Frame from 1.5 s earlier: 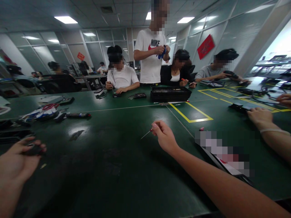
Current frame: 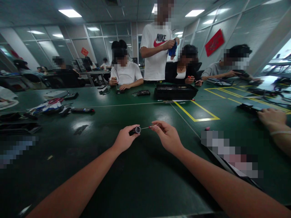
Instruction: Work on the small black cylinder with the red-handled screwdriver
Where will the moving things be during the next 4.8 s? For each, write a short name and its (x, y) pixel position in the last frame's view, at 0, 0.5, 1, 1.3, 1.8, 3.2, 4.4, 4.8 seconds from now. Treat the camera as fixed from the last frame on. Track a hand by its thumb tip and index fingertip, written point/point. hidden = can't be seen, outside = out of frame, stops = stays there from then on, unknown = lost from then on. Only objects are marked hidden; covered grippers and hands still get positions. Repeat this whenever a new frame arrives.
right hand: (153, 126)/(151, 124) (151, 126)/(158, 139) (152, 127)/(149, 130) (151, 129)/(148, 127) (152, 129)/(149, 126) (158, 122)/(156, 124) (154, 124)/(154, 131) (153, 124)/(156, 134)

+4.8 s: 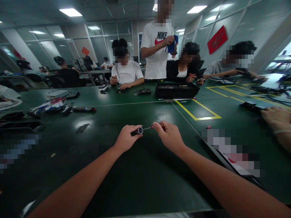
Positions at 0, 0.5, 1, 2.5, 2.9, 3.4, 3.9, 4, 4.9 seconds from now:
right hand: (154, 123)/(157, 132) (155, 123)/(154, 125) (157, 123)/(155, 123) (159, 122)/(156, 120) (155, 124)/(153, 125) (153, 124)/(154, 129) (158, 121)/(153, 125) stops

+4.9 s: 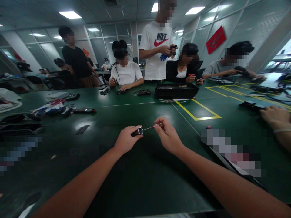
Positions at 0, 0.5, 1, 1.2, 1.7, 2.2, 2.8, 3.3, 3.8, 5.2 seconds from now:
red-handled screwdriver: (155, 126) (155, 126) (157, 125) (156, 125) (155, 126) (153, 127) (153, 128) (153, 126) (158, 124) (160, 122)
right hand: (155, 125)/(154, 124) (157, 123)/(156, 122) (161, 118)/(159, 121) (159, 119)/(157, 122) (155, 122)/(156, 127) (154, 125)/(153, 127) (154, 127)/(152, 125) (156, 122)/(155, 123) (162, 118)/(160, 121) (163, 119)/(161, 120)

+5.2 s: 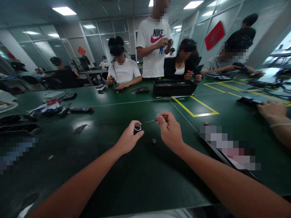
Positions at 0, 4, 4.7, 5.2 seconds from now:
right hand: (160, 117)/(158, 117) (156, 119)/(154, 121) stops

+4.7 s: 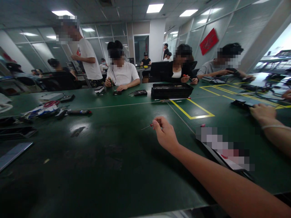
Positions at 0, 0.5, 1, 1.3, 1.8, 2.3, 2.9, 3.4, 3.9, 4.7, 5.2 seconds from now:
red-handled screwdriver: (152, 125) (151, 124) (152, 125) (149, 126) (148, 126) (145, 129) (147, 129) (147, 129) (148, 130) (149, 128) (150, 124)
small black cylinder: hidden (95, 125) (134, 129) stops
right hand: (154, 121)/(152, 123) (153, 122)/(151, 121) (155, 123)/(153, 121) (151, 125)/(149, 122) (149, 125)/(151, 128) (145, 128)/(154, 136) (147, 127)/(145, 130) (147, 130)/(144, 124) (150, 127)/(147, 123) (150, 126)/(149, 126) (153, 122)/(153, 122)

